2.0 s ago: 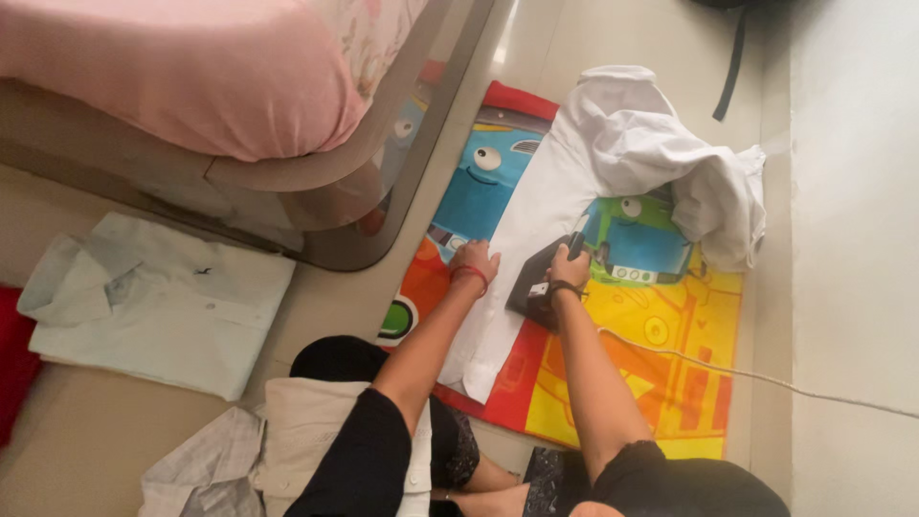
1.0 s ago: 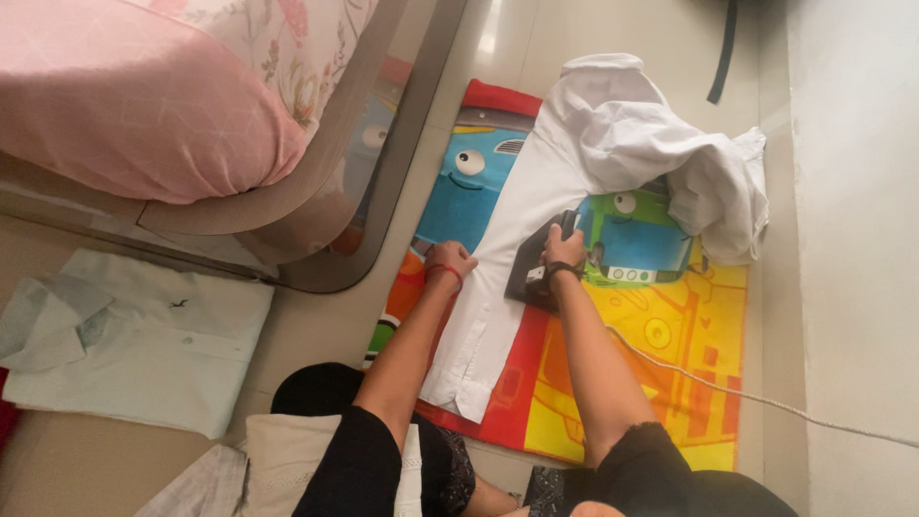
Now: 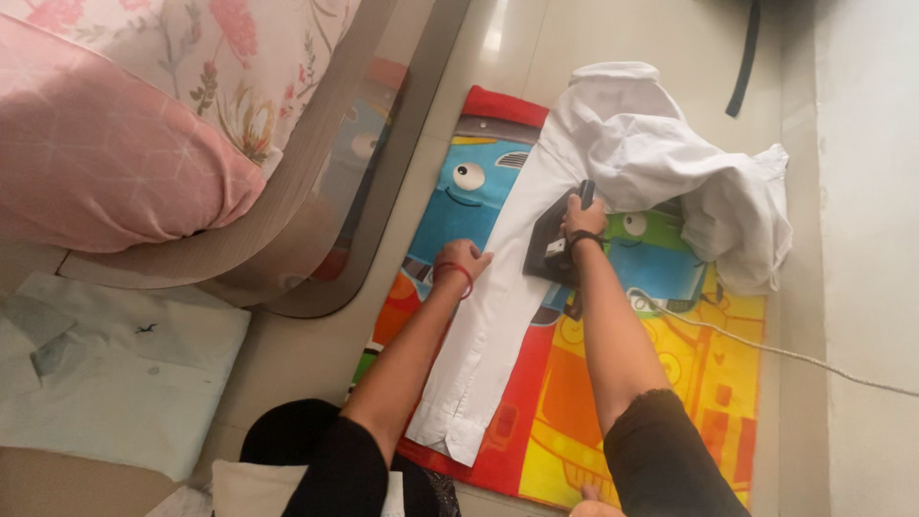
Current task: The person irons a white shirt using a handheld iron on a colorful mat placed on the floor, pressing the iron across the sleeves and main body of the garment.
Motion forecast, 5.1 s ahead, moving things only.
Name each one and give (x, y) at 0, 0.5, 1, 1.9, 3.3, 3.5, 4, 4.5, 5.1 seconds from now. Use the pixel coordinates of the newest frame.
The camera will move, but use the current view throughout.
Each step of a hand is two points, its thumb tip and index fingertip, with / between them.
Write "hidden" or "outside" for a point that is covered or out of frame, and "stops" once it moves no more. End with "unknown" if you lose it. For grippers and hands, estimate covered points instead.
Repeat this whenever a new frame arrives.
black clothes iron: (559, 238) (508, 289) (484, 322) (549, 203) (554, 258) (548, 265) (510, 320) (550, 229) (534, 204)
left hand: (490, 257)/(476, 259) (451, 292)/(444, 287) (430, 328)/(416, 325) (443, 357)/(433, 353) (443, 323)/(435, 323) (445, 322)/(436, 321) (443, 322)/(437, 317) (452, 324)/(444, 325) (453, 350)/(442, 359)
right hand: (573, 196)/(579, 204) (512, 245)/(526, 249) (475, 282)/(484, 284) (538, 160)/(562, 157) (558, 211)/(577, 224) (551, 222)/(571, 235) (504, 283)/(516, 294) (550, 188)/(560, 202) (535, 164)/(541, 178)

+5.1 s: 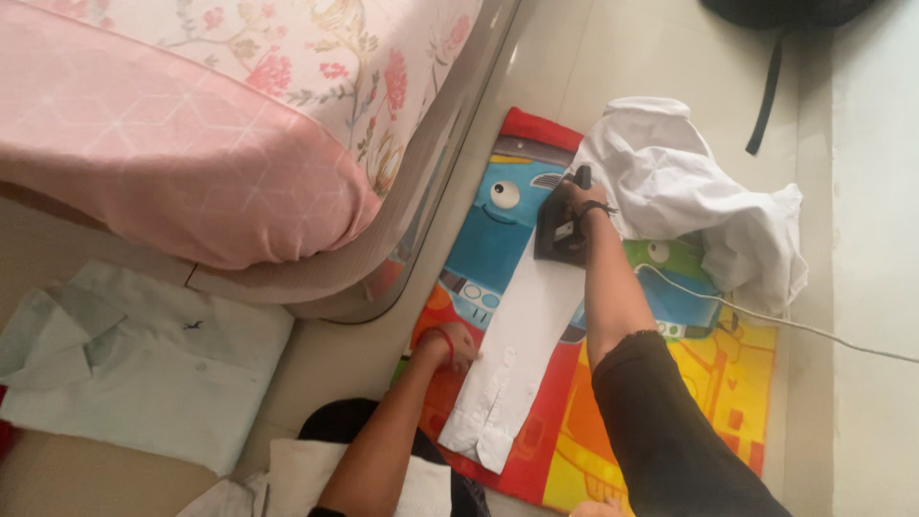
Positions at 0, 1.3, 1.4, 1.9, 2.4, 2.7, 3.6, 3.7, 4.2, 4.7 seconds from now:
black clothes iron: (564, 221) (497, 366) (501, 354) (512, 309) (503, 365) (528, 335) (570, 202) (578, 209) (583, 229) (545, 234)
left hand: (481, 356)/(470, 364) (451, 319)/(444, 310) (452, 317)/(445, 307) (454, 320)/(448, 311) (457, 317)/(455, 311) (474, 328)/(472, 321) (521, 374)/(528, 333) (521, 376)/(529, 334) (521, 379)/(530, 339) (491, 331)/(505, 318)
right hand: (568, 184)/(573, 198) (502, 326)/(516, 334) (513, 315)/(524, 328) (516, 268)/(519, 282) (501, 327)/(516, 332) (531, 296)/(546, 301) (568, 174)/(575, 176) (574, 183)/(580, 187) (581, 203)/(591, 210) (534, 206)/(544, 215)

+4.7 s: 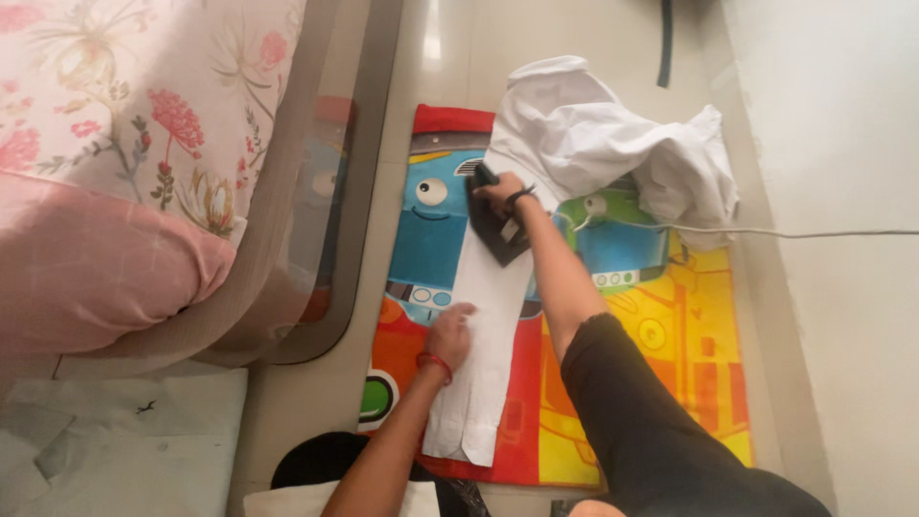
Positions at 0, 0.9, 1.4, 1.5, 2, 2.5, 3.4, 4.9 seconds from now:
black clothes iron: (495, 217) (612, 330) (661, 288) (657, 293) (667, 304) (667, 300) (705, 348) (752, 405)
white long-sleeved shirt: (584, 146) (584, 146) (584, 146) (580, 153) (572, 176) (563, 188) (537, 226) (548, 344)
left hand: (461, 325)/(471, 309) (440, 331)/(428, 321) (451, 335)/(438, 336) (453, 332)/(442, 332) (415, 359)/(401, 353) (408, 343)/(381, 324) (366, 337)/(352, 331) (440, 432)/(456, 411)
right hand: (476, 192)/(489, 198) (614, 313)/(616, 312) (653, 309)/(655, 299) (645, 313)/(657, 304) (636, 304)/(675, 341) (649, 302)/(686, 341) (690, 353)/(713, 387) (636, 351)/(664, 310)

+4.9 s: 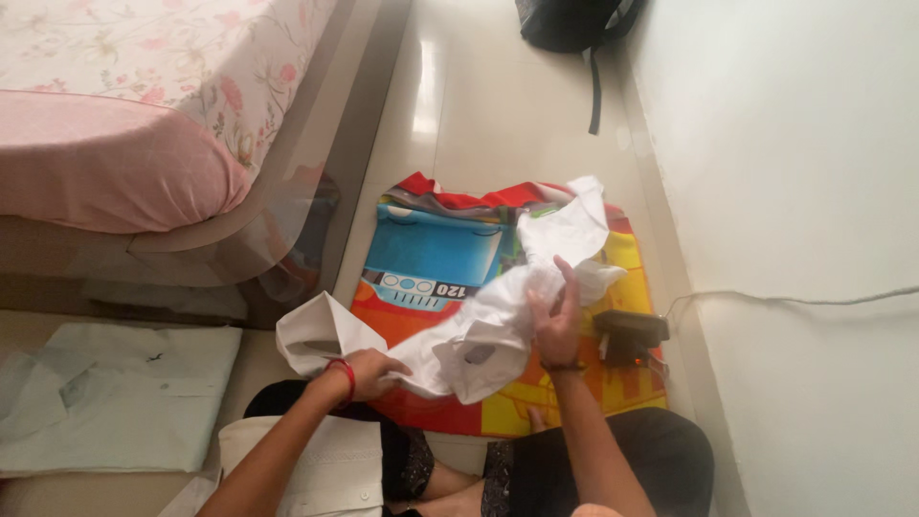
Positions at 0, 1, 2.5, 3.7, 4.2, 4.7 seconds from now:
white long-sleeved shirt: (488, 327) (498, 334) (468, 405) (481, 305) (469, 225) (469, 146)
left hand: (392, 387)/(407, 375) (433, 197)/(429, 185) (370, 493)/(382, 461) (475, 335)/(450, 302) (249, 193)/(240, 160) (378, 75)/(373, 65)
right hand: (534, 298)/(553, 270) (539, 202)/(548, 199) (516, 467)/(488, 444) (538, 241)/(539, 250) (679, 119)/(661, 118) (623, 63)/(622, 65)

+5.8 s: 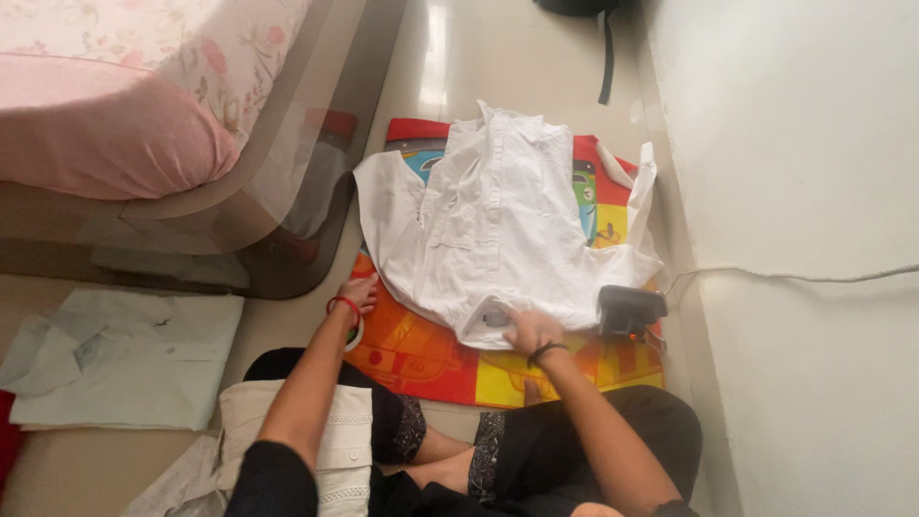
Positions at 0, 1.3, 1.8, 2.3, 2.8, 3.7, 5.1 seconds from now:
white long-sleeved shirt: (497, 230) (497, 246) (498, 233) (506, 234) (500, 226) (489, 244) (492, 260)
left hand: (379, 269)/(376, 277) (403, 197)/(408, 182) (409, 172)/(403, 173) (434, 153)/(426, 139) (413, 139)/(405, 140) (297, 341)/(292, 315) (408, 326)/(409, 312)
right hand: (504, 333)/(505, 316) (489, 396)/(502, 379) (485, 397)/(499, 381) (482, 391)/(492, 369) (484, 396)/(489, 368) (482, 390)/(490, 377) (586, 357)/(594, 351)

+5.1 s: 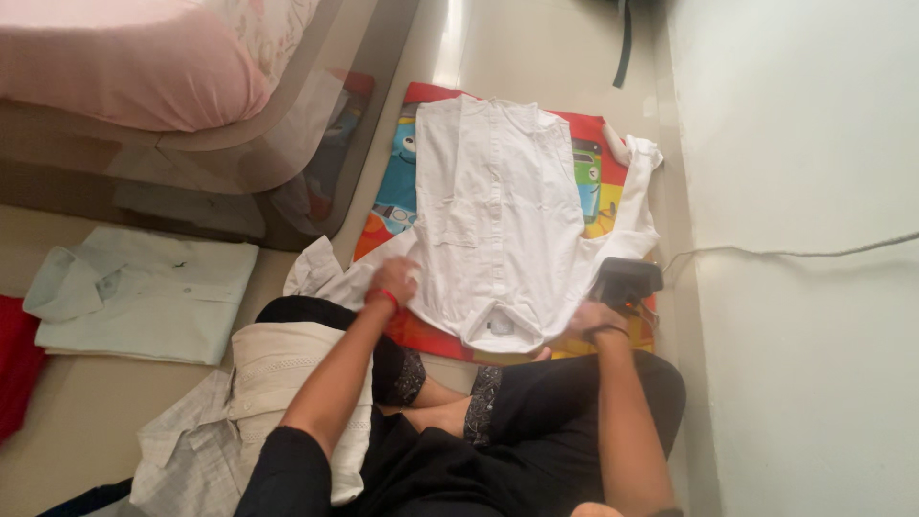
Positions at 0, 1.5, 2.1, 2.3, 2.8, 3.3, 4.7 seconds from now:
black clothes iron: (626, 284) (627, 244) (480, 236) (473, 235) (467, 261) (457, 264) (443, 226)
white long-sleeved shirt: (497, 223) (485, 225) (482, 215) stops
left hand: (413, 281)/(415, 268) (389, 301)/(395, 300) (389, 291)/(388, 295) (402, 294)/(405, 296) (389, 303)/(391, 301) (417, 276)/(423, 263) (388, 255)/(390, 242)
right hand: (575, 322)/(584, 318) (634, 252)/(637, 248) (493, 195)/(489, 211) (477, 192)/(475, 209) (471, 217)/(471, 232) (466, 222)/(465, 238) (444, 184)/(445, 201)

